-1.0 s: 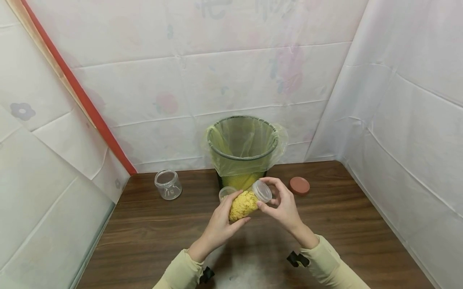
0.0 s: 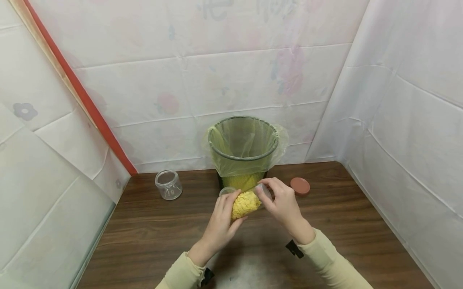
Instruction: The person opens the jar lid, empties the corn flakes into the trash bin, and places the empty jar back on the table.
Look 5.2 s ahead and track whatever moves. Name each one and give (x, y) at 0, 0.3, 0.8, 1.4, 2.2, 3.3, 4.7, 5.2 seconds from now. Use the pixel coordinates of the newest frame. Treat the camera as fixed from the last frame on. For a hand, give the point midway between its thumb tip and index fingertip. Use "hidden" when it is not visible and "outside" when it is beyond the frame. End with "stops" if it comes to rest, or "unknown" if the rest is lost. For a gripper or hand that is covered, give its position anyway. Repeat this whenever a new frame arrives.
left hand: (238, 205) (240, 208) (243, 209) (245, 209) (249, 211) (246, 210) (239, 209) (240, 212)
right hand: (252, 188) (255, 190) (257, 191) (259, 190) (263, 191) (260, 187) (253, 192) (258, 198)

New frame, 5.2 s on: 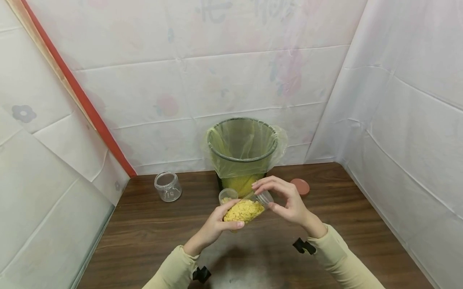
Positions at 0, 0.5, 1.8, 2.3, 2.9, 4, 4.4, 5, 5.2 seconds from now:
clear plastic corn flakes jar: (243, 209) (244, 208) (241, 204) (241, 204) (241, 205) (239, 204) (234, 202) (228, 199) (226, 199)
clear plastic jar lid: (265, 197) (263, 197) (260, 191) (259, 192) (260, 192) (268, 188) (274, 189) (279, 192) (280, 193)
left hand: (239, 213) (240, 212) (238, 208) (238, 208) (238, 210) (236, 211) (232, 209) (227, 207) (225, 205)
right hand: (258, 199) (254, 189) (252, 190) (253, 184) (250, 190) (260, 187) (265, 188) (270, 192) (271, 193)

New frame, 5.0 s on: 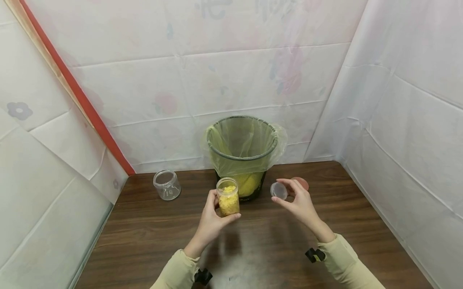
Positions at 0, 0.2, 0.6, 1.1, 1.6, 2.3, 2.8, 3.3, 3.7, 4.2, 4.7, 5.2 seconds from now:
clear plastic corn flakes jar: (228, 198) (226, 197) (221, 198) (217, 199) (213, 199) (206, 199) (203, 198) (200, 197) stops
clear plastic jar lid: (279, 191) (280, 192) (283, 194) (286, 197) (291, 200) (296, 201) (301, 202) stops
left hand: (227, 206) (224, 204) (219, 203) (215, 204) (211, 204) (204, 205) (201, 203) (198, 203) stops
right hand: (270, 191) (271, 192) (274, 194) (277, 197) (282, 199) (288, 200) (293, 200) (296, 199) stops

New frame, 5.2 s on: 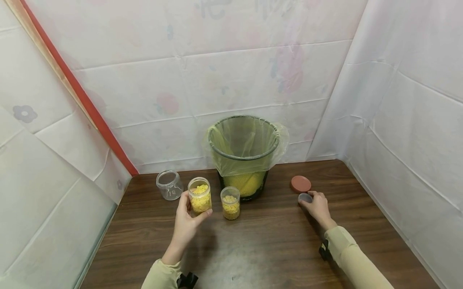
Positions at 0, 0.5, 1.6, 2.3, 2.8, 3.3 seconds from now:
clear plastic corn flakes jar: (200, 196) (197, 192) (198, 175) (202, 166) (207, 161) (211, 158)
left hand: (198, 203) (195, 198) (197, 182) (200, 173) (205, 168) (209, 165)
right hand: (300, 197) (304, 188) (288, 165) (275, 150) (269, 149) (268, 147)

